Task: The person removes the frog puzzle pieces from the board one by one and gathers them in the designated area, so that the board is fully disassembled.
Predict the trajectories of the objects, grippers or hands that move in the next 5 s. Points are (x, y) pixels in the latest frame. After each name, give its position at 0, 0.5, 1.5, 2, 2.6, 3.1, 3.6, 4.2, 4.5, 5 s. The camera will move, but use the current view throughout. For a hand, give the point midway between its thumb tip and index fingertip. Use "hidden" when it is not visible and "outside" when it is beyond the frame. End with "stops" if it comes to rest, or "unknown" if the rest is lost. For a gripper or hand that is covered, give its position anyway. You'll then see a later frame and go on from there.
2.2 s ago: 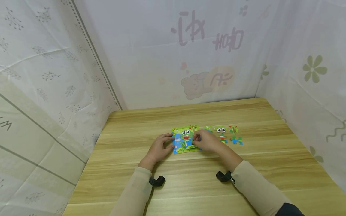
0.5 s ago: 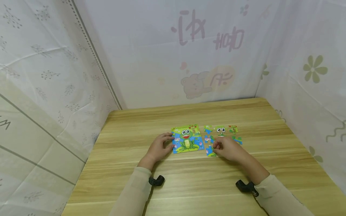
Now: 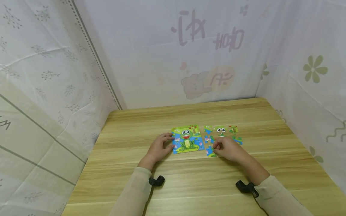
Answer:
right hand: (211, 151) (211, 152) (205, 147) (197, 144) (186, 144) (185, 146) (186, 147) (187, 145) stops

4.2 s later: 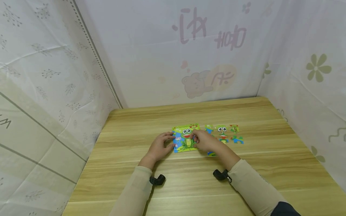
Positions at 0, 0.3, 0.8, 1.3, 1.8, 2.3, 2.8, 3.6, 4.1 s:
frog belly puzzle piece: (188, 143) (189, 143) (189, 143) (189, 143) (193, 142) (201, 142) (211, 143) (222, 145) (224, 147)
right hand: (188, 144) (189, 143) (189, 144) (190, 143) (195, 143) (203, 143) (213, 144) (225, 147) (229, 149)

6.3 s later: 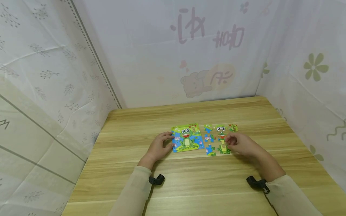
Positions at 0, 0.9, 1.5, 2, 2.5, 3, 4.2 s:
right hand: (224, 146) (199, 139) (193, 143) (194, 145) (194, 145) (194, 143) (202, 137)

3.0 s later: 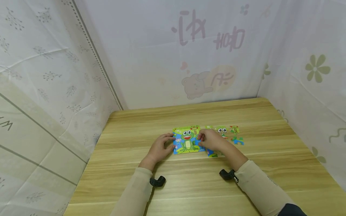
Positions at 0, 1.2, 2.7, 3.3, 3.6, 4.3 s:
blue corner puzzle piece with pink lotus: (198, 144) (204, 143) (239, 151) stops
right hand: (195, 144) (203, 139) (240, 148) stops

